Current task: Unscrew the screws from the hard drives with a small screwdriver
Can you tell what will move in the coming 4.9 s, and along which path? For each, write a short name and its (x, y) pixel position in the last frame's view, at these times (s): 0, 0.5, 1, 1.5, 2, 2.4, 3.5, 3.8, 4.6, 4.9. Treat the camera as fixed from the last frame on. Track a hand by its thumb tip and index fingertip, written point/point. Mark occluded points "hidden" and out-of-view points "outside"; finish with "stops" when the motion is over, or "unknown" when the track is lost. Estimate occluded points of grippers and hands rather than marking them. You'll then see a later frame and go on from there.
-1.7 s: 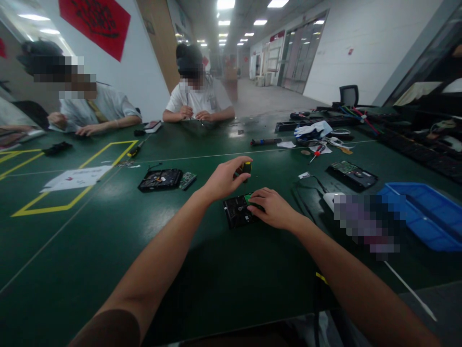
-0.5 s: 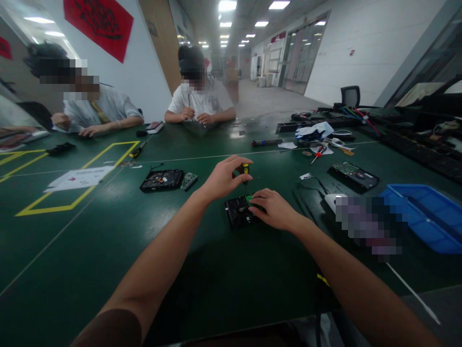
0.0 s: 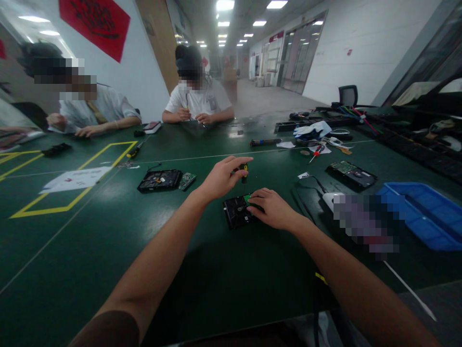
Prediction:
left hand: (246, 171)/(253, 159) (252, 176)/(248, 166) (249, 174)/(254, 160) (251, 176)/(253, 163) (251, 175)/(246, 165) (250, 173)/(245, 163) (250, 178)/(249, 163) (248, 177)/(253, 159) (248, 175)/(250, 160) (243, 176)/(256, 161)

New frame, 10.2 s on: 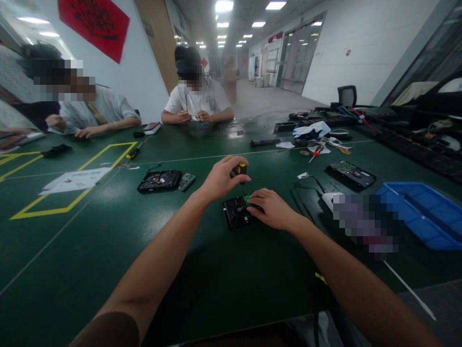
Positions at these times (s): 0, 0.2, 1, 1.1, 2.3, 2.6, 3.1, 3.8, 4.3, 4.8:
left hand: (249, 178)/(248, 167) (246, 177)/(252, 167) (249, 178)/(255, 157) (246, 178)/(255, 158) (247, 177)/(253, 163) (244, 177)/(254, 158) (248, 177)/(255, 160) (249, 179)/(253, 159) (251, 181)/(250, 164) (244, 178)/(254, 159)

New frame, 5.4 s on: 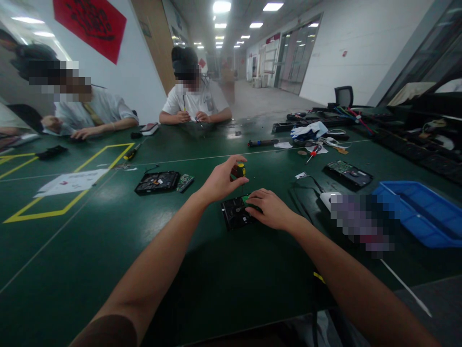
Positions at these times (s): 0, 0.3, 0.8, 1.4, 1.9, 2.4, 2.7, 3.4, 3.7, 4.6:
left hand: (246, 180)/(246, 163) (243, 177)/(250, 158) (246, 179)/(249, 160) (247, 176)/(250, 159) (241, 174)/(252, 160) (238, 173)/(253, 159) (243, 175)/(252, 159) (246, 180)/(251, 162) stops

